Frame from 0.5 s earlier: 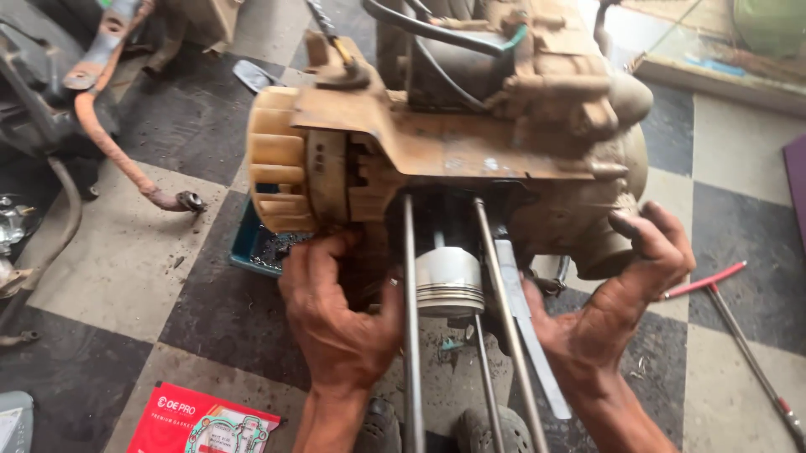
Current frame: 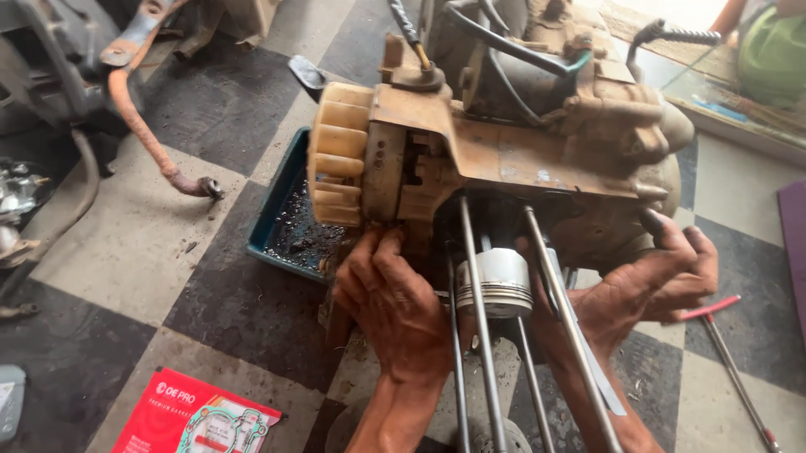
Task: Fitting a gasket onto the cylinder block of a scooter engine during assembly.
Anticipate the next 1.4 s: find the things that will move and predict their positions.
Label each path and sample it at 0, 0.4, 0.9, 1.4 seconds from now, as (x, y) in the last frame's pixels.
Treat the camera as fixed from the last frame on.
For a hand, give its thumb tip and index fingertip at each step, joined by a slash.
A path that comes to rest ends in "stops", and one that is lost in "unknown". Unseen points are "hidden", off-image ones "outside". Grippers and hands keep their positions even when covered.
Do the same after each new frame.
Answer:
left hand: (435, 252)/(392, 236) (482, 279)/(386, 242) (484, 272)/(375, 245) (470, 277)/(374, 238)
right hand: (525, 228)/(659, 229) (513, 247)/(655, 224) (502, 243)/(690, 216) (573, 256)/(681, 224)

